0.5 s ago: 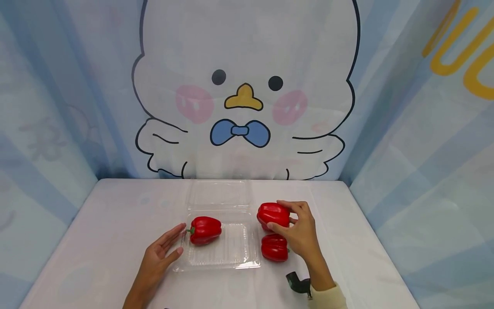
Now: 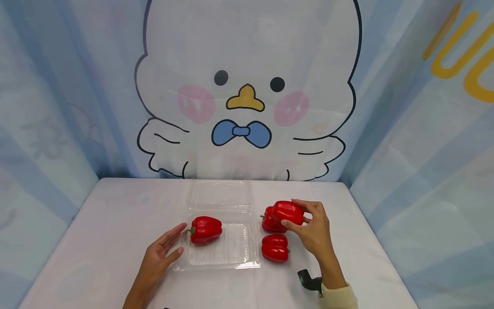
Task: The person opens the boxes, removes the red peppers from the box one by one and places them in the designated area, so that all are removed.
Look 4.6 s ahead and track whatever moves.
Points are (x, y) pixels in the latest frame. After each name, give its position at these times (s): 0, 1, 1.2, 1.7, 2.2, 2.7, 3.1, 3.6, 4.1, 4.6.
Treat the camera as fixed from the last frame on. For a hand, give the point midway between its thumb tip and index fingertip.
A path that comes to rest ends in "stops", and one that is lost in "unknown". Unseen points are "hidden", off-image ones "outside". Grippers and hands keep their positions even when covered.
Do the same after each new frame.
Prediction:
red bell pepper: (288, 213) (307, 215) (309, 218) stops
right hand: (289, 209) (309, 211) (311, 213) (310, 216) (311, 216) (309, 210) (298, 204) (280, 203) (254, 209) (235, 214)

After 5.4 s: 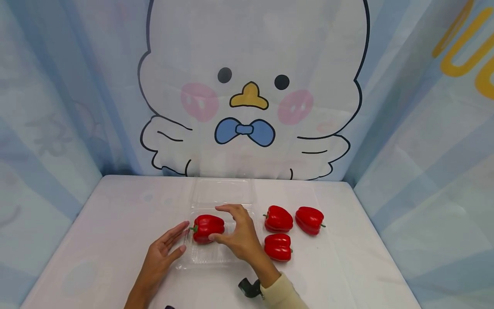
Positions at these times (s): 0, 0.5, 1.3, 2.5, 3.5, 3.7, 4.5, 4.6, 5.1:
red bell pepper: (208, 228) (208, 228) (208, 228) (231, 221) (269, 220) (276, 220) (303, 229) (305, 230) (314, 238)
right hand: (215, 220) (209, 223) (208, 224) (232, 219) (271, 220) (278, 219) (304, 227) (306, 228) (314, 233)

